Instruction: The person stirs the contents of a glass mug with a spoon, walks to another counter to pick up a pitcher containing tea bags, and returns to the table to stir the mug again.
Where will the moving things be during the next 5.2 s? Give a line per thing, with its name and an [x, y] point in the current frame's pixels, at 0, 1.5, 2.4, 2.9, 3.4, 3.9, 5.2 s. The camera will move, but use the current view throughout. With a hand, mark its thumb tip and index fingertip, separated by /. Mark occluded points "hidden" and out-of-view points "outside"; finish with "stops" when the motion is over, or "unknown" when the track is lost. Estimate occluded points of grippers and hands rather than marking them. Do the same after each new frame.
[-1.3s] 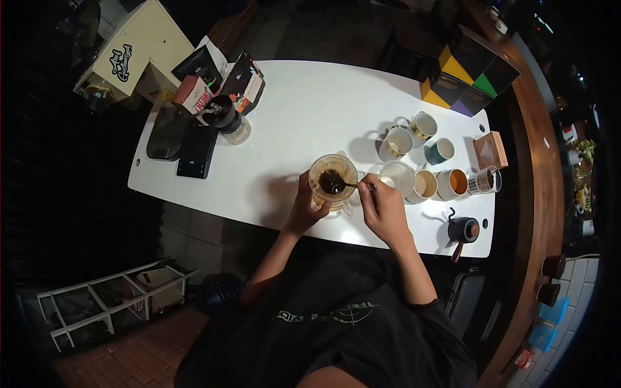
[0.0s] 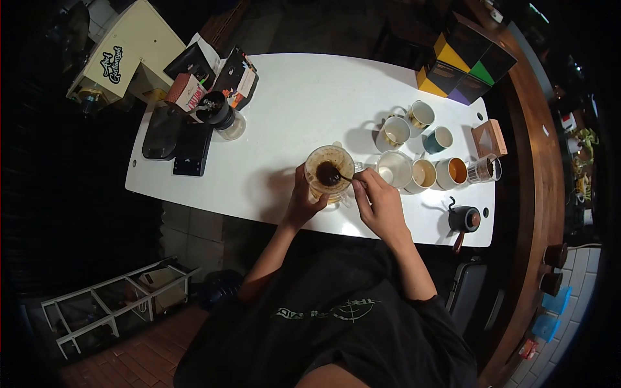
metal spoon: [346, 178] [362, 181] stops
left hand: [329, 195]/[317, 163] [289, 251]/[282, 217] [321, 387]/[323, 384] outside/[302, 387] outside outside [330, 365]/[327, 366]
right hand: [354, 185]/[357, 182] [385, 256]/[385, 258] outside outside outside outside outside

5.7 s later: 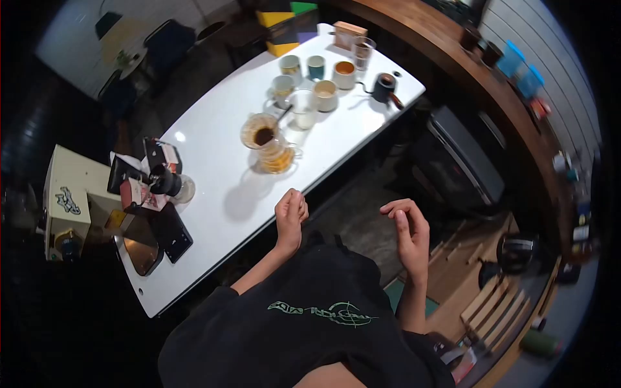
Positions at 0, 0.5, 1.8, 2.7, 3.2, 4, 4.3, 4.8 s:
metal spoon: [284, 113] [284, 113] [266, 117] [275, 124] stops
left hand: [297, 190]/[298, 209] [231, 178]/[238, 177] [282, 158]/[252, 141] [285, 160]/[259, 145] [285, 160]/[260, 144] [282, 159]/[256, 144] [284, 161]/[256, 150] [283, 158]/[258, 145]
right hand: [398, 210]/[388, 214] [306, 118]/[310, 122] [276, 116]/[276, 112] [279, 107]/[286, 117] [279, 122]/[277, 119] [275, 122]/[277, 118] [276, 120]/[281, 119] [277, 111]/[287, 119]

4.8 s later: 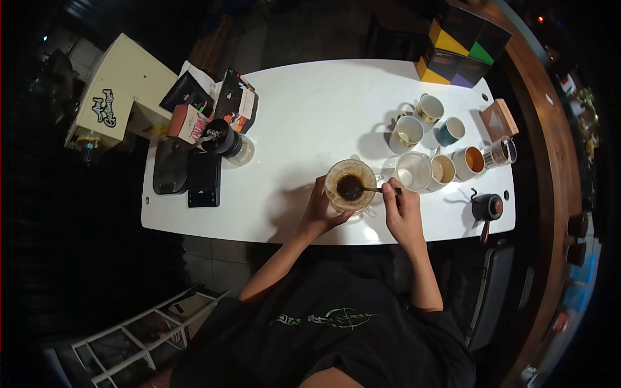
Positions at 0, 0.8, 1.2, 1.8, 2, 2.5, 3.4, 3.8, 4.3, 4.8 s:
right hand: [384, 185]/[387, 197] [380, 193]/[386, 196] [370, 193]/[376, 195] [372, 197]/[376, 197] [374, 193]/[378, 196] [378, 193]/[383, 196] [377, 205]/[381, 203] [375, 202]/[378, 201] [381, 197]/[384, 198] [379, 196]/[382, 196]

